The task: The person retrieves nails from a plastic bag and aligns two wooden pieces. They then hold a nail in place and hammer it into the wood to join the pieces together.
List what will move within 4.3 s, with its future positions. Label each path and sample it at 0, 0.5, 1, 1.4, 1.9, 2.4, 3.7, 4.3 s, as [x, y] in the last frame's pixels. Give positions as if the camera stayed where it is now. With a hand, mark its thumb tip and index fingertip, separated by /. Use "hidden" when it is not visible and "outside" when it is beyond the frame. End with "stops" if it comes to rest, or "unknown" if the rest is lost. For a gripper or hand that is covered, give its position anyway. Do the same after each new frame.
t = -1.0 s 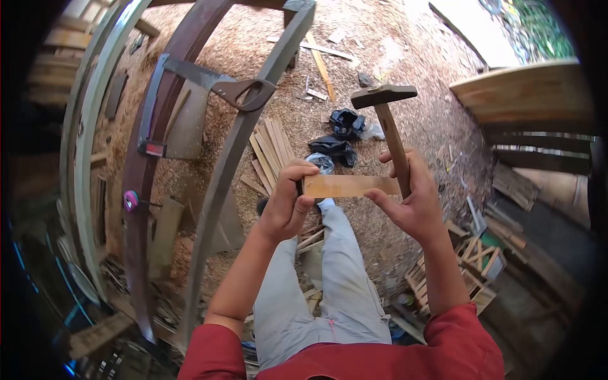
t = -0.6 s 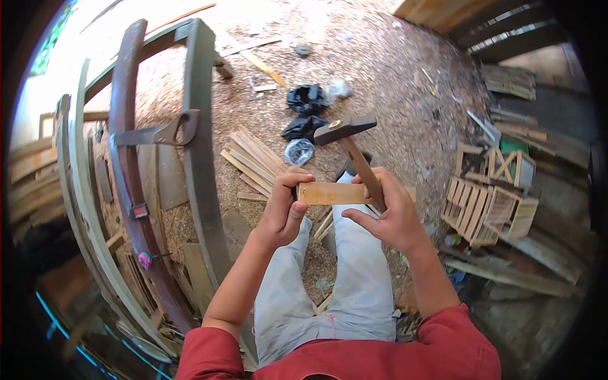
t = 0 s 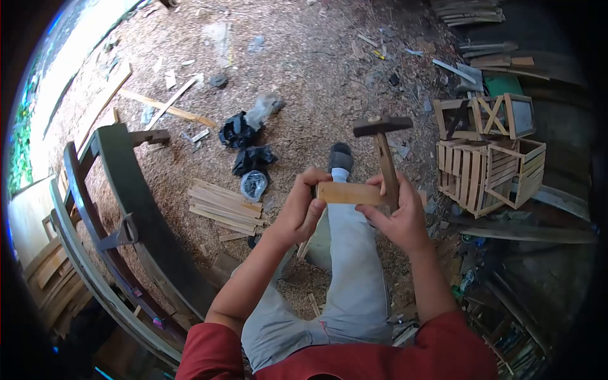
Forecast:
hammer with wooden handle: [385, 156] [419, 92] [397, 84] [360, 91] [357, 96] stops
light wooden slat: [364, 194] [396, 110] [377, 97] [354, 105] [352, 111] stops
small dark wooden piece: [313, 191] [377, 108] [364, 97] [334, 106] [333, 110] hidden hidden hidden
left hand: [325, 203]/[325, 177] [387, 113]/[381, 99] [374, 101]/[371, 90] [339, 109]/[338, 101] stops
right hand: [359, 209]/[377, 184] [402, 121]/[414, 109] [383, 104]/[393, 97] [353, 111]/[358, 101] [350, 116]/[356, 107] stops

